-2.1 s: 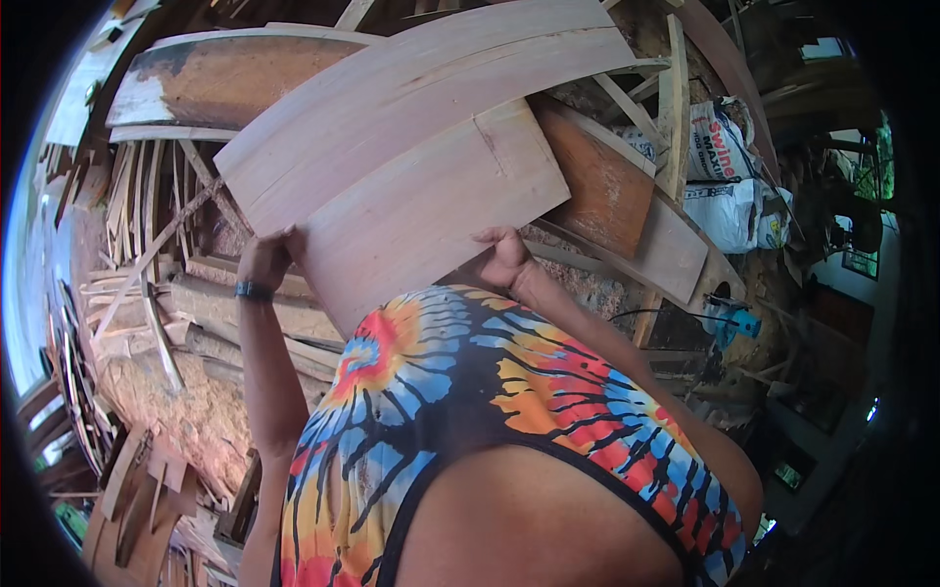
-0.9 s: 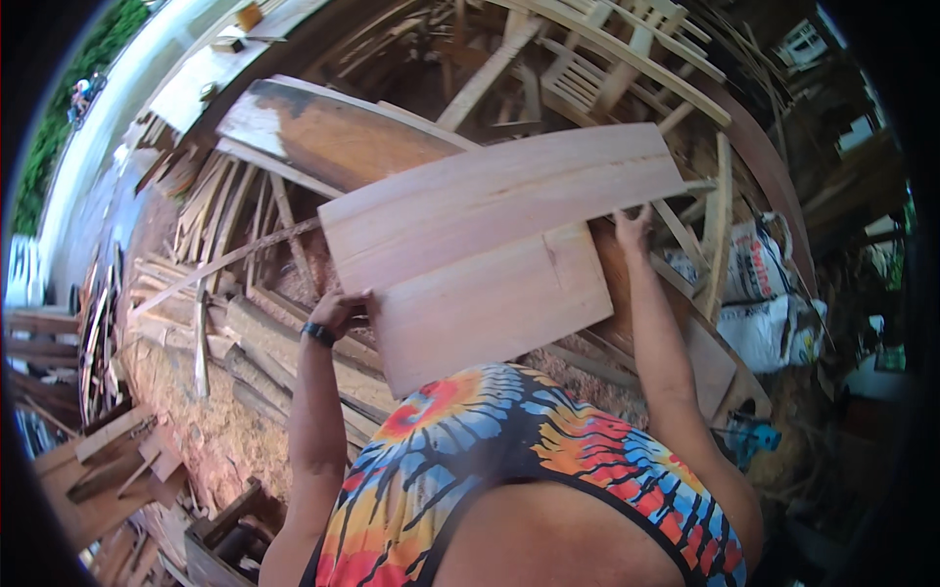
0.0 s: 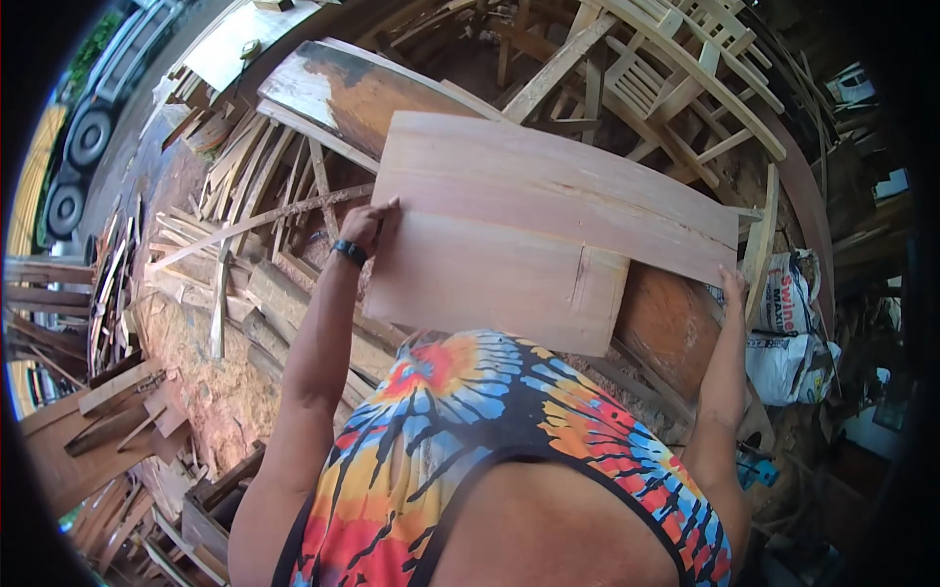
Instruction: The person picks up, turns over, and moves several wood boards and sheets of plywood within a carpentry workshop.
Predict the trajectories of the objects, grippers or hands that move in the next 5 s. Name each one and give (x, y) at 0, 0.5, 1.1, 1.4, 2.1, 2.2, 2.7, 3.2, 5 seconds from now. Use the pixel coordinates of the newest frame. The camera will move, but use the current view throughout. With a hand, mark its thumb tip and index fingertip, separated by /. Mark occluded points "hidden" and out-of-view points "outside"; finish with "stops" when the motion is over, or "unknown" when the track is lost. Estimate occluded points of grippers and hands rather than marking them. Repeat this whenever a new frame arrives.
long wood board with one stained face: (566, 191) (566, 186) (575, 189) (568, 181) (561, 187) (562, 183) (550, 181) (504, 155) (441, 129)
short pale wood board: (499, 283) (485, 264) (495, 255) (490, 252) (487, 260) (488, 256) (495, 252) (518, 256) (509, 223)
left hand: (394, 199)/(397, 207) (393, 167)/(393, 172) (411, 156)/(388, 181) (394, 163)/(378, 187) (392, 160)/(386, 184) (396, 159)/(390, 185) (393, 167)/(390, 192) (380, 254)/(396, 280) (433, 266)/(427, 268)
right hand: (720, 266)/(732, 267) (709, 291)/(732, 291) (708, 310)/(727, 315) (707, 300)/(728, 300) (650, 202)/(665, 186) (643, 188)/(655, 175) (617, 151)/(629, 166) (526, 91)/(537, 94) (543, 186)/(555, 169)

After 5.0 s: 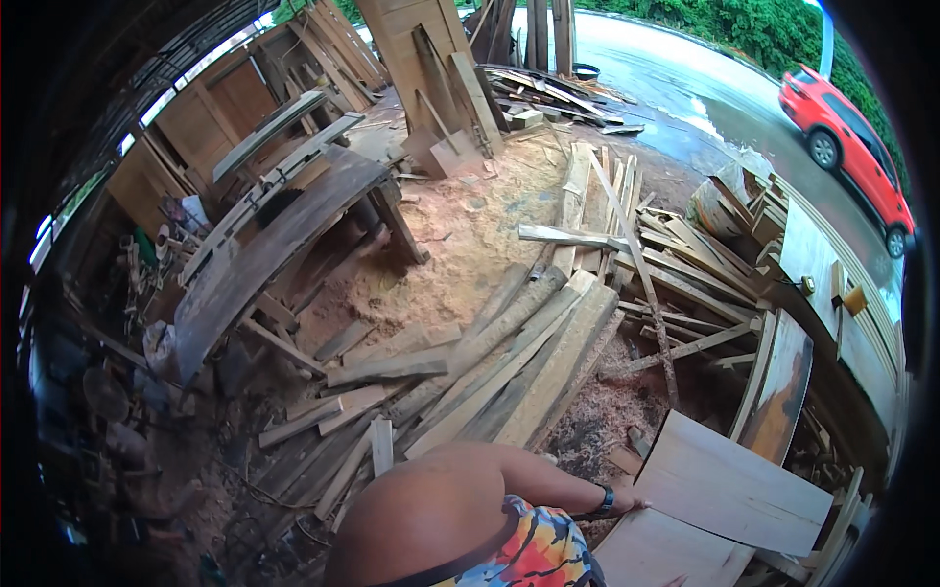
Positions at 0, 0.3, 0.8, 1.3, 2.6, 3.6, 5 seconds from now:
long wood board with one stained face: (739, 484) (733, 489) (738, 489) (714, 495) (726, 490) (739, 499) (739, 499)
short pale wood board: (668, 555) (663, 561) (660, 557) (656, 564) (660, 558) (653, 565) (665, 574)
yellow tape measure: (806, 285) (806, 285) (806, 285) (806, 285) (806, 285) (806, 285) (800, 345)
left hand: (650, 505)/(642, 495) (643, 504)/(631, 498) (633, 497)/(628, 497) (623, 506)/(606, 517) (621, 495)/(611, 502) (623, 458)/(616, 463) (787, 358)/(804, 350)
right hand: (685, 571)/(702, 579) (677, 577)/outside (678, 572)/outside (678, 583)/outside (684, 580)/outside outside outside

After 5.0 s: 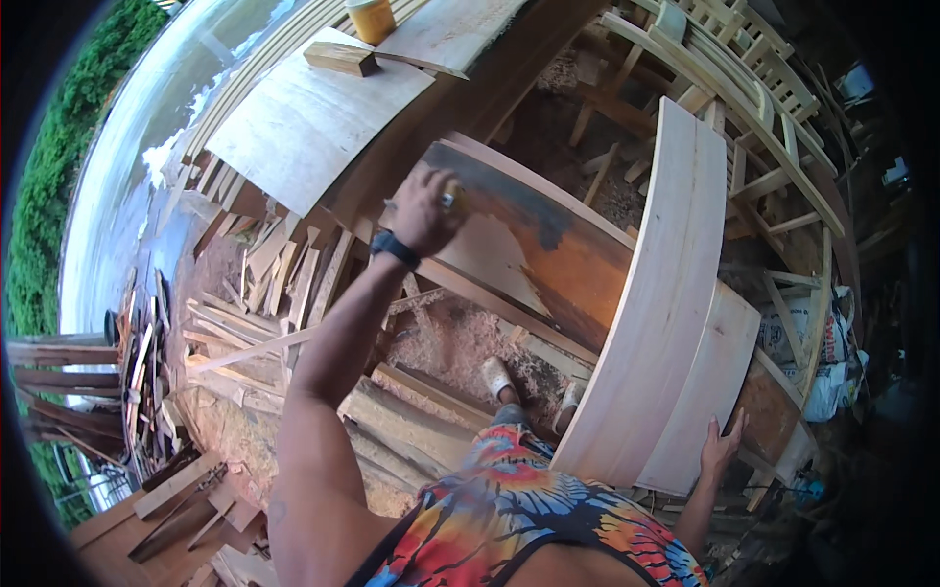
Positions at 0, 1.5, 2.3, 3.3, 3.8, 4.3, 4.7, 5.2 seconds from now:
square plywood sheet: (316, 120) (218, 143) (675, 393) (644, 361) (710, 413) (648, 377) (655, 372) (655, 372)
yellow tape measure: (449, 197) (458, 221) stops
left hand: (463, 212)/(454, 173) (204, 375)/(178, 349) (666, 462)/(663, 464) (593, 472)/(584, 468) (650, 488)/(668, 475) (605, 472)/(603, 457) (629, 448)/(613, 461) (631, 450)/(596, 469)
right hand: (717, 421)/(745, 408) (745, 405)/(768, 393) (738, 396)/(749, 371) (727, 385)/(722, 365) (812, 415)/(800, 406) (760, 363)/(753, 352) (731, 344)/(727, 333) (732, 346)/(726, 333)

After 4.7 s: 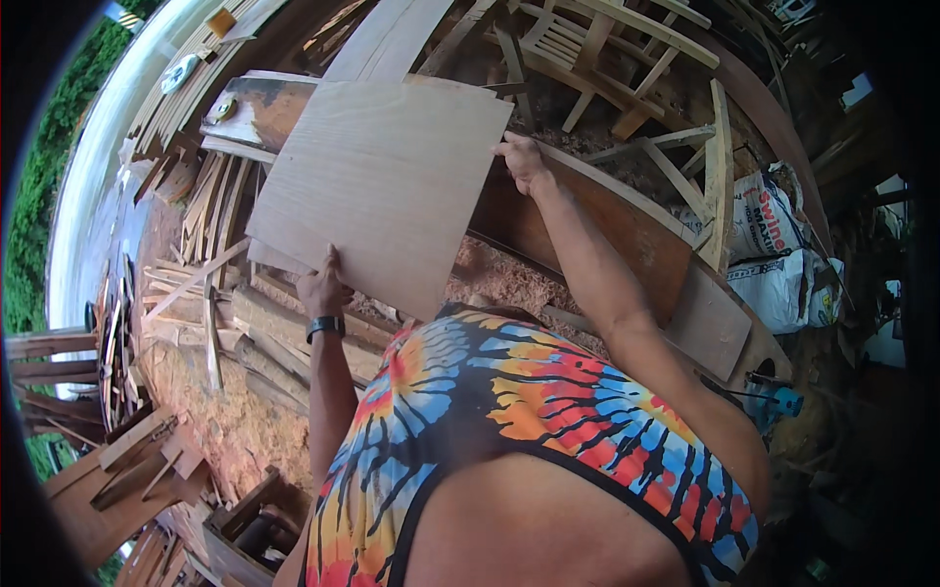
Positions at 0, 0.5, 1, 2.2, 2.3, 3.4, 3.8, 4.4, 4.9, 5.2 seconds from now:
square plywood sheet: (382, 183) (375, 179) (370, 189) (371, 191) (369, 192) (368, 185) (379, 182) (390, 180) (393, 174) (428, 111)
left hand: (332, 245)/(337, 274) (337, 250)/(320, 282) (343, 249)/(327, 274) (396, 291)/(400, 311) (396, 291)/(399, 311) (256, 223)/(247, 227) (284, 198)/(297, 195) (290, 193)/(305, 196) (264, 177)/(266, 182) (207, 175)/(241, 150)
right hand: (493, 147)/(486, 138) (479, 141)/(474, 133) (472, 140)/(472, 144) (480, 135)/(485, 142) (480, 136)/(485, 142) (482, 146)/(480, 136) (500, 176)/(518, 169) (487, 221)/(494, 245) (510, 225)/(521, 256) (515, 229)/(519, 254)

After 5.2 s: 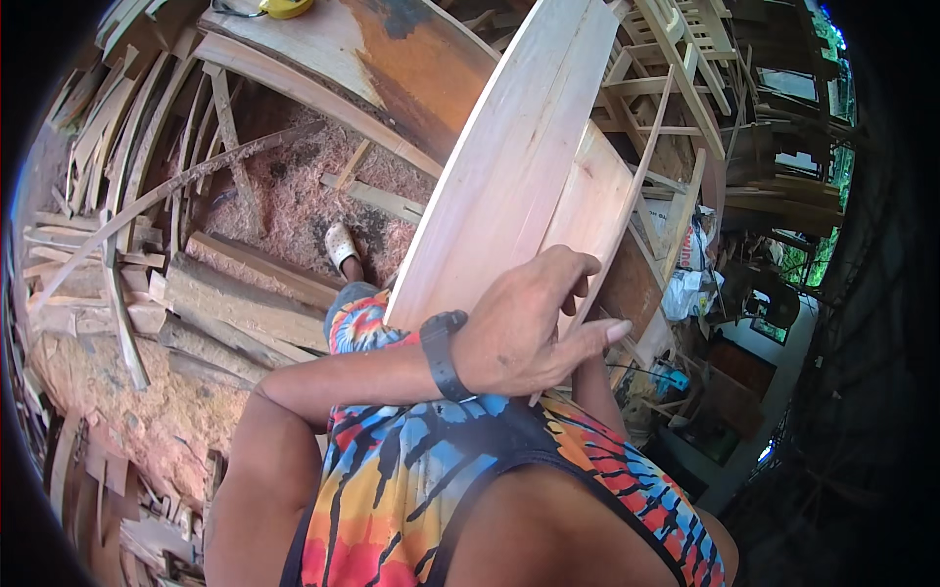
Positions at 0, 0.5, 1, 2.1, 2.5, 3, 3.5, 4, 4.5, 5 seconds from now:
long wood board with one stained face: (507, 154) (507, 154) (507, 154) (479, 136) (489, 129) (493, 102) (512, 71) (547, 61) (552, 65) (535, 63)
short pale wood board: (590, 198) (590, 198) (590, 198) (590, 198) (562, 243) (560, 242) (553, 235) stops
square plywood sheet: (629, 213) (629, 222) (607, 267) (624, 274) (619, 281) stops
left hand: (613, 343)/(594, 270) (584, 371)/(613, 272) (516, 258)/(506, 200) (395, 210)/(367, 227) (408, 189)/(379, 207) (423, 116)/(383, 138) (475, 82)/(427, 118) (474, 80)/(442, 150) (478, 84)/(448, 151) (490, 57)/(429, 56)
right hand: (602, 288)/(576, 289) (600, 292)/(573, 288) (617, 336)/(596, 327) (622, 314)/(639, 317) (541, 309)/(554, 300) (544, 299)/(535, 289) stops

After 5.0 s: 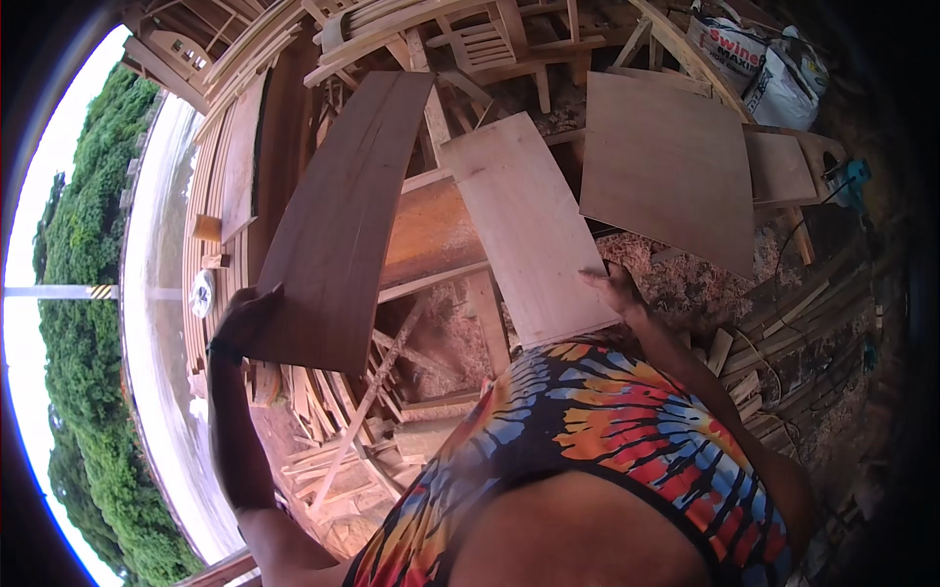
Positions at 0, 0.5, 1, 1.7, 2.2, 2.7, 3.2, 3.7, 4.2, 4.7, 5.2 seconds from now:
long wood board with one stained face: (341, 217) (400, 191) (425, 224) (437, 221) (424, 232) (416, 244) (416, 245) (415, 245) (420, 260) (429, 267) (429, 271)
short pale wood board: (529, 227) (535, 229) (533, 237) (531, 226) (514, 226) (515, 230) (515, 237) (517, 232) (515, 242) (509, 238) (508, 237)
left hand: (283, 289)/(289, 298) (365, 332)/(350, 305) (467, 345)/(431, 309) (401, 321)/(414, 335) (398, 310)/(408, 328) (482, 308)/(461, 274) unknown
right hand: (584, 276)/(581, 269) (585, 285)/(580, 282) (577, 289)/(576, 282) (575, 281)/(583, 282) (560, 268)/(561, 267) (556, 265)/(558, 262) (556, 272)/(558, 270) (560, 275)/(562, 271) stops

